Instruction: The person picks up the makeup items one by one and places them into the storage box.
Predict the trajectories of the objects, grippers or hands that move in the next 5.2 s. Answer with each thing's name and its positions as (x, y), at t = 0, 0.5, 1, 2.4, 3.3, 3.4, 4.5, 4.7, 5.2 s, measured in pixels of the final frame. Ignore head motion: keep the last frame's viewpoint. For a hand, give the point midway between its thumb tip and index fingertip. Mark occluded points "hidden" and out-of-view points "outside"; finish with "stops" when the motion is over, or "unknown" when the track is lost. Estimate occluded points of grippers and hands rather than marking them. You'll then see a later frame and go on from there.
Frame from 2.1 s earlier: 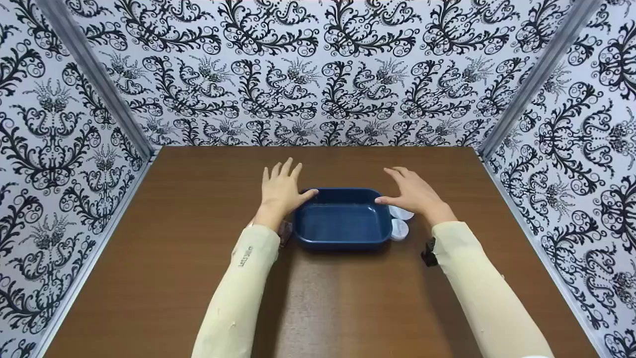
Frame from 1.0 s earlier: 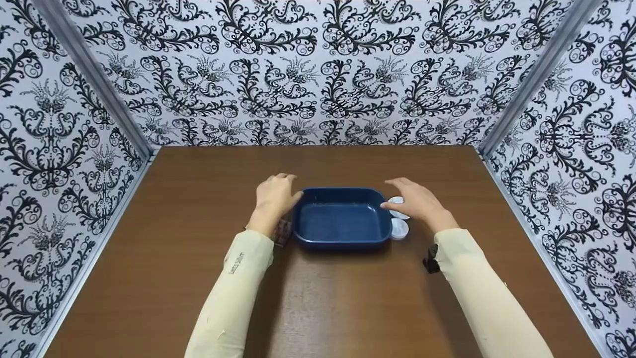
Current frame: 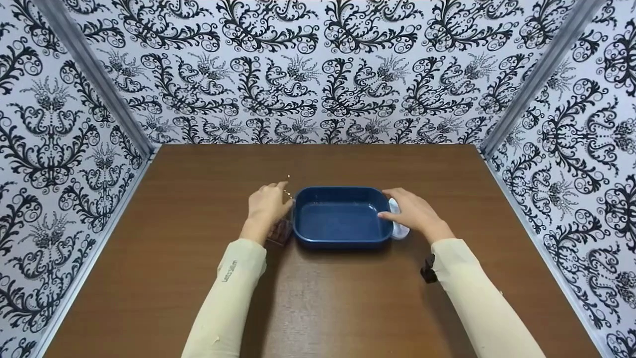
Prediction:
left hand: (292, 194) (290, 196) (288, 199) (270, 206) (252, 219) stops

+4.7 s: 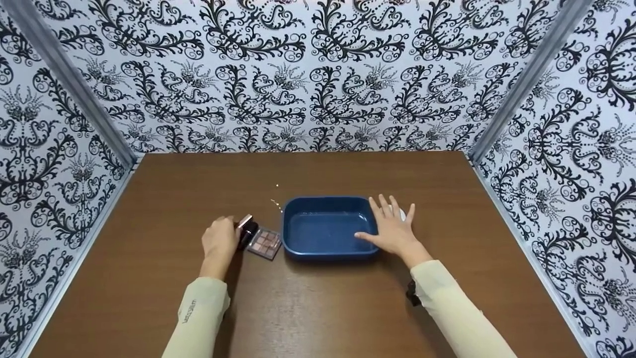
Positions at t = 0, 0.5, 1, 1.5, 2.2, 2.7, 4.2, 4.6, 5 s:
rose-gold lipstick tube: (242, 223) (242, 223) (242, 221) (242, 220) (249, 215) (259, 209) (318, 206) (334, 201) (343, 206)
left hand: (240, 229) (240, 227) (238, 226) (238, 225) (245, 220) (256, 214) (315, 211) (332, 206) (340, 211)

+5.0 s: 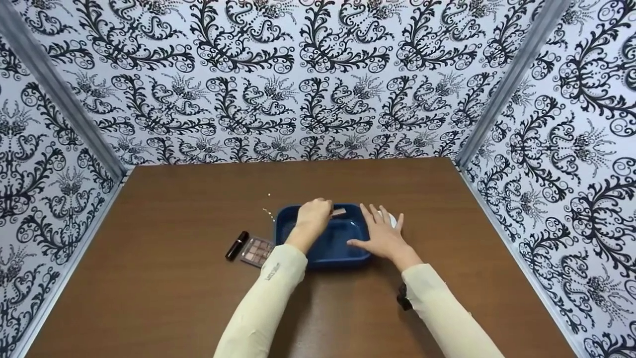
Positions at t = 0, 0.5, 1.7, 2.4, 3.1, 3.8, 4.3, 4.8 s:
rose-gold lipstick tube: (335, 213) (340, 220) stops
left hand: (332, 218) (335, 219) (340, 235) (341, 230) (307, 209) (254, 216) (244, 230) (240, 240)

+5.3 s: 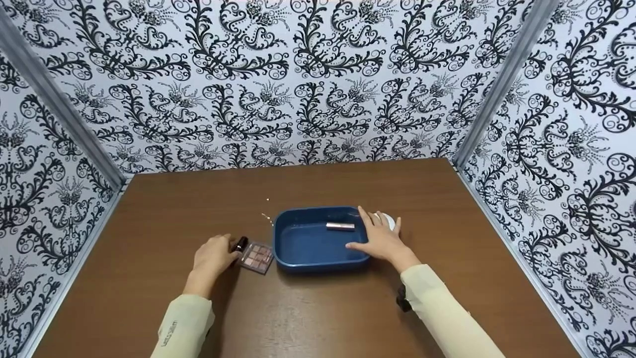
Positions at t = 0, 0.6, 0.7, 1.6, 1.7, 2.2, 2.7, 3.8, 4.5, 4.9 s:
black lipstick tube: (238, 248) (238, 248) (238, 247) (239, 239) (241, 236) (255, 225) (275, 220) (315, 220) (339, 229) (340, 239)
left hand: (238, 249) (238, 254) (237, 255) (237, 245) (238, 242) (252, 230) (272, 227) (314, 223) (333, 230) (336, 243)

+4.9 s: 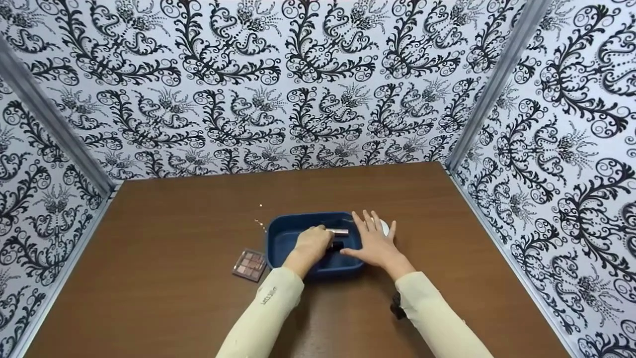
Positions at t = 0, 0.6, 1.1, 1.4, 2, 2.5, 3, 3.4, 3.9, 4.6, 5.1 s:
left hand: (330, 249) (332, 250) (335, 250) (336, 250) (328, 245) (312, 241) (285, 235) (262, 240) (254, 254) (252, 268) (254, 269)

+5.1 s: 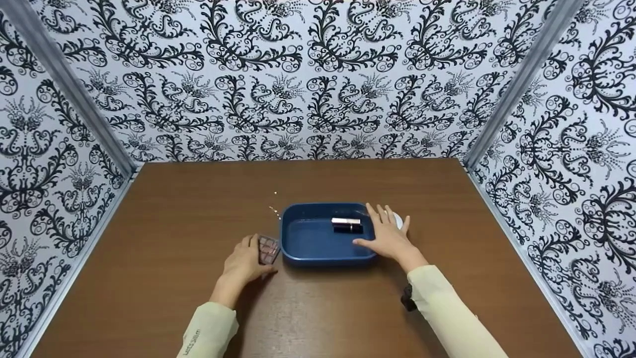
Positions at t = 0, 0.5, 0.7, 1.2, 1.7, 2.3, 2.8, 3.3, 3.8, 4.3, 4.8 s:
square eyeshadow palette: (265, 250) (266, 249) (265, 249) (265, 250) (262, 247) (261, 224) (281, 219) (309, 229) (323, 241) (329, 246) (336, 246)
left hand: (267, 254) (262, 257) (262, 259) (262, 258) (257, 257) (255, 234) (275, 227) (301, 233) (314, 243) (321, 249) (326, 253)

